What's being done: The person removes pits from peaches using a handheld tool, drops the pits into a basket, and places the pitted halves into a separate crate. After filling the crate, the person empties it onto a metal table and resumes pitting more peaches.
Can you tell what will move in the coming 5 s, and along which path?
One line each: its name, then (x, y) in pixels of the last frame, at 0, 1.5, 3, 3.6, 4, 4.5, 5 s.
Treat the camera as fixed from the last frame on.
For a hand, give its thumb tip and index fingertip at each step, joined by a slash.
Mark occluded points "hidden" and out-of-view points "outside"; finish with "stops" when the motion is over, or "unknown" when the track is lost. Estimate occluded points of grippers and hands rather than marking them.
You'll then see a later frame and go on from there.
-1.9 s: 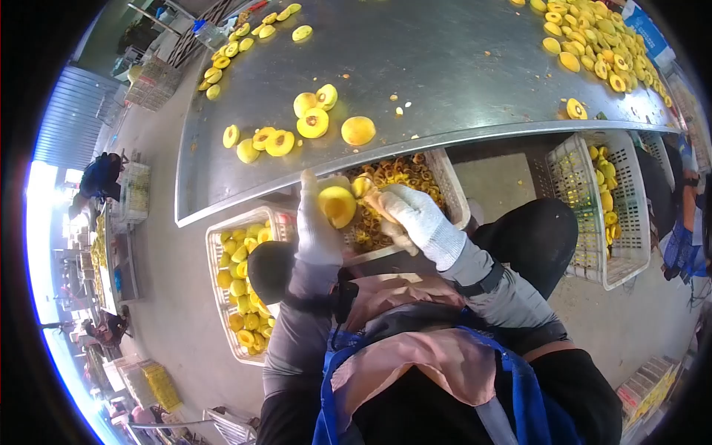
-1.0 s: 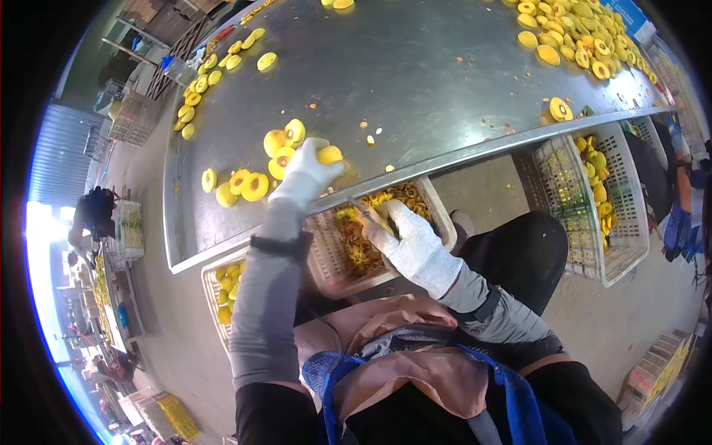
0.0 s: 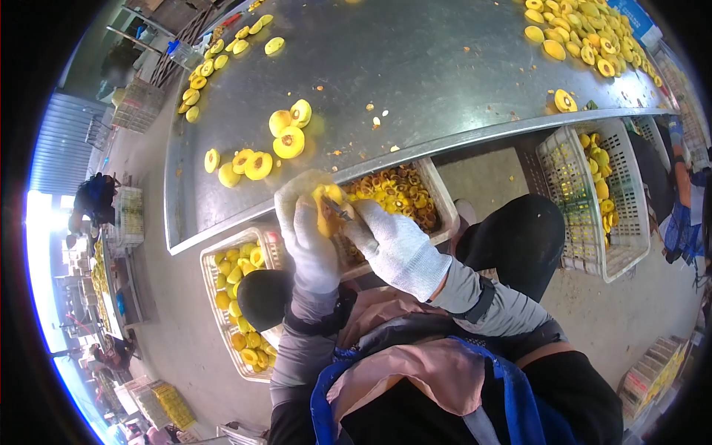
wooden-handled pitting tool: (345, 214) (361, 236) (335, 220) (342, 221) (344, 227) (346, 229) (359, 235)
yellow peach half: (258, 166) (258, 166) (297, 213) (322, 215) (324, 218) (329, 210) (314, 228)
left hand: (303, 199)/(310, 178) (304, 196)/(327, 193) (296, 214)/(297, 190) (299, 206)/(317, 192) (299, 199)/(327, 198) (316, 201)/(328, 195) (289, 206)/(317, 203)
right hand: (347, 230)/(355, 212) (369, 218)/(353, 243) (342, 236)/(346, 214) (342, 236)/(347, 220) (346, 244)/(352, 228) (344, 244)/(343, 228) (364, 223)/(347, 248)

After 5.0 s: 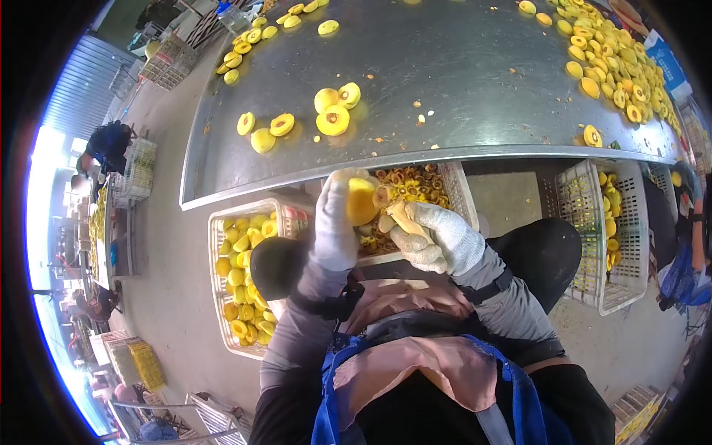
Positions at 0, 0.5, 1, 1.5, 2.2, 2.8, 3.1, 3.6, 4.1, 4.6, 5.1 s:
wooden-handled pitting tool: (400, 216) (384, 218) (376, 193) (382, 201) (488, 159) (423, 185) (405, 209) (409, 200) (382, 212) (384, 209) (380, 222)
yellow peach half: (263, 140) (263, 140) (281, 130) (483, 128) (518, 100) (395, 200) (378, 213) (390, 217) (362, 200) (367, 200) (363, 210)
left hand: (337, 175)/(363, 179) (222, 203)/(211, 194) (262, 141)/(259, 134) (385, 118)/(382, 94) (521, 119)/(519, 105) (371, 162)/(398, 169) (365, 191)/(381, 183) (376, 200)/(384, 182) (322, 173)/(366, 173) (342, 182)/(362, 171) (333, 172)/(373, 186)
right hand: (408, 205)/(386, 226) (387, 226)/(391, 217) (377, 202)/(379, 188) (379, 212)/(383, 189) (489, 181)/(485, 154) (400, 206)/(414, 181) (383, 220)/(393, 187) (397, 207)/(404, 187) (383, 240)/(386, 217) (379, 228)/(388, 211) (377, 243)/(389, 222)

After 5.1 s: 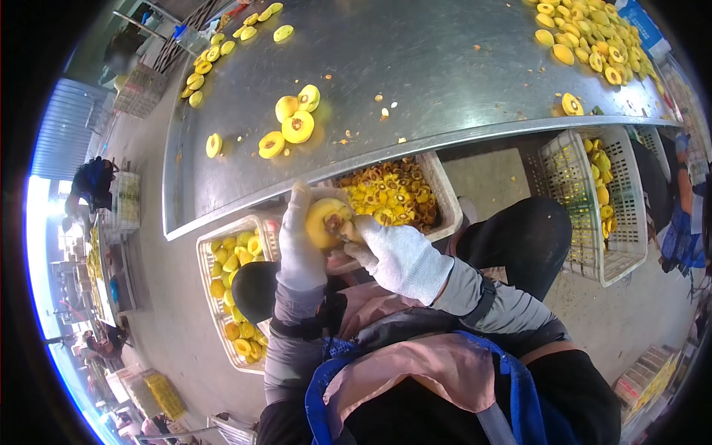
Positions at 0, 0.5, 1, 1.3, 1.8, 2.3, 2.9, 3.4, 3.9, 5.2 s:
wooden-handled pitting tool: (348, 231) (350, 232) (350, 235) (352, 235) (348, 235) (345, 236) (344, 236) (329, 243) (309, 257) (334, 237)
yellow peach half: (327, 222) (329, 222) (333, 221) (335, 221) (342, 217) (338, 209) (324, 216) (309, 224) (287, 237) (299, 232)
left hand: (291, 189)/(335, 195) (293, 191)/(336, 198) (298, 191)/(338, 198) (307, 186)/(345, 197) (326, 197)/(341, 192) (328, 203)/(333, 194) (318, 207)/(322, 192) (301, 220)/(304, 204) (294, 226)/(294, 212) (267, 223)/(301, 207)
right hand: (347, 254)/(359, 230) (347, 250)/(357, 233) (348, 251)/(356, 238) (347, 249)/(347, 235) (349, 240)/(341, 242) (348, 241)/(339, 255) (341, 245)/(336, 256) (326, 258)/(327, 247) (312, 264)/(319, 269) (336, 231)/(337, 245)

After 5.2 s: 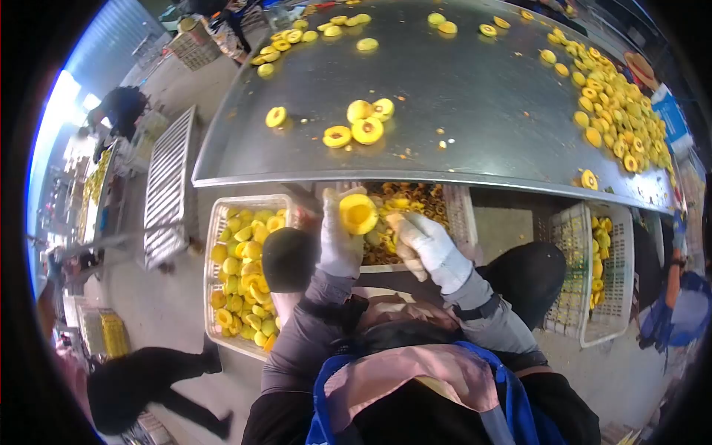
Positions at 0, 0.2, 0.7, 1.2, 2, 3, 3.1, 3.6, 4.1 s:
wooden-handled pitting tool: (395, 224) (393, 222) (392, 216) (410, 196) (391, 211) (394, 224) (394, 226) (396, 219) (416, 224)
yellow peach half: (357, 214) (295, 223) hidden hidden hidden hidden hidden hidden hidden
yellow peach half: (337, 136) (337, 136) (337, 136) (346, 137) (369, 202) (381, 206) (381, 208) (391, 204) (377, 211)
left hand: (331, 196)/(362, 194) (286, 216)/(293, 199) (293, 158)/(285, 150) (349, 135)/(340, 122) (345, 174)/(375, 174) (373, 178)/(389, 193) (373, 180)/(390, 194) (383, 184)/(391, 188) (362, 180)/(380, 188)
right hand: (402, 218)/(393, 233) (394, 222)/(389, 232) (393, 220)/(389, 228) (405, 204)/(404, 200) (389, 229)/(399, 201) (390, 239)/(398, 224) (391, 240)/(399, 224) (402, 229)/(388, 232) (424, 218)/(404, 230)

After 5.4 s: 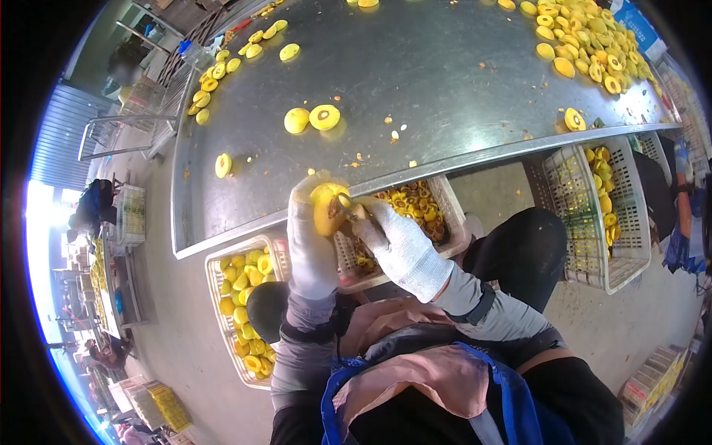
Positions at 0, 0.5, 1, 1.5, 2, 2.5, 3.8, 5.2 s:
wooden-handled pitting tool: (353, 209) (353, 216) (358, 232) (355, 236) (355, 242) (355, 246) (360, 228) (353, 240)
yellow peach half: (328, 207) (335, 209) (343, 222) (348, 216) (347, 219) (338, 223) hidden hidden
yellow peach half: (222, 166) (222, 166) (222, 166) (222, 166) (222, 166) (222, 166) (221, 162) (331, 230)
left hand: (298, 198)/(326, 180) (312, 204)/(330, 185) (317, 200)/(347, 200) (331, 199)/(348, 193) (339, 205)/(344, 199) (346, 214)/(343, 202) (224, 165)/(205, 159) (307, 203)/(337, 204)
right hand: (359, 222)/(360, 202) (358, 243)/(358, 215) (364, 253)/(366, 226) (362, 263)/(350, 240) (361, 259)/(356, 241) (361, 256)/(364, 240) (369, 243)/(354, 224) (362, 267)/(356, 229)

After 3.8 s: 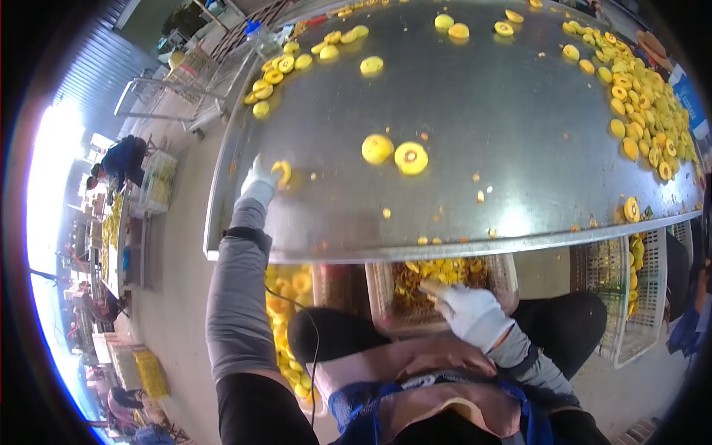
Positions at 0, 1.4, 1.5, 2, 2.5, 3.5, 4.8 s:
wooden-handled pitting tool: (433, 289) (439, 313) (438, 311) (459, 333) (448, 318) (476, 265) (454, 302)
yellow peach half: (281, 172) (417, 293) (418, 295) (435, 287) hidden hidden hidden
yellow peach half: (411, 158) (411, 158) (411, 158) (411, 158) (411, 158) (460, 251) (448, 297)
left hand: (280, 172)/(259, 159) (419, 282)/(437, 279) (424, 279)/(436, 282) (449, 287)/(450, 281) (282, 316)/(279, 307) (462, 244)/(462, 226) (428, 301)/(430, 267)
right hand: (439, 305)/(428, 284) (440, 339)/(444, 302) (443, 337)/(446, 301) (472, 324)/(449, 337) (450, 329)/(451, 314) (482, 279)/(478, 260) (453, 325)/(461, 299)

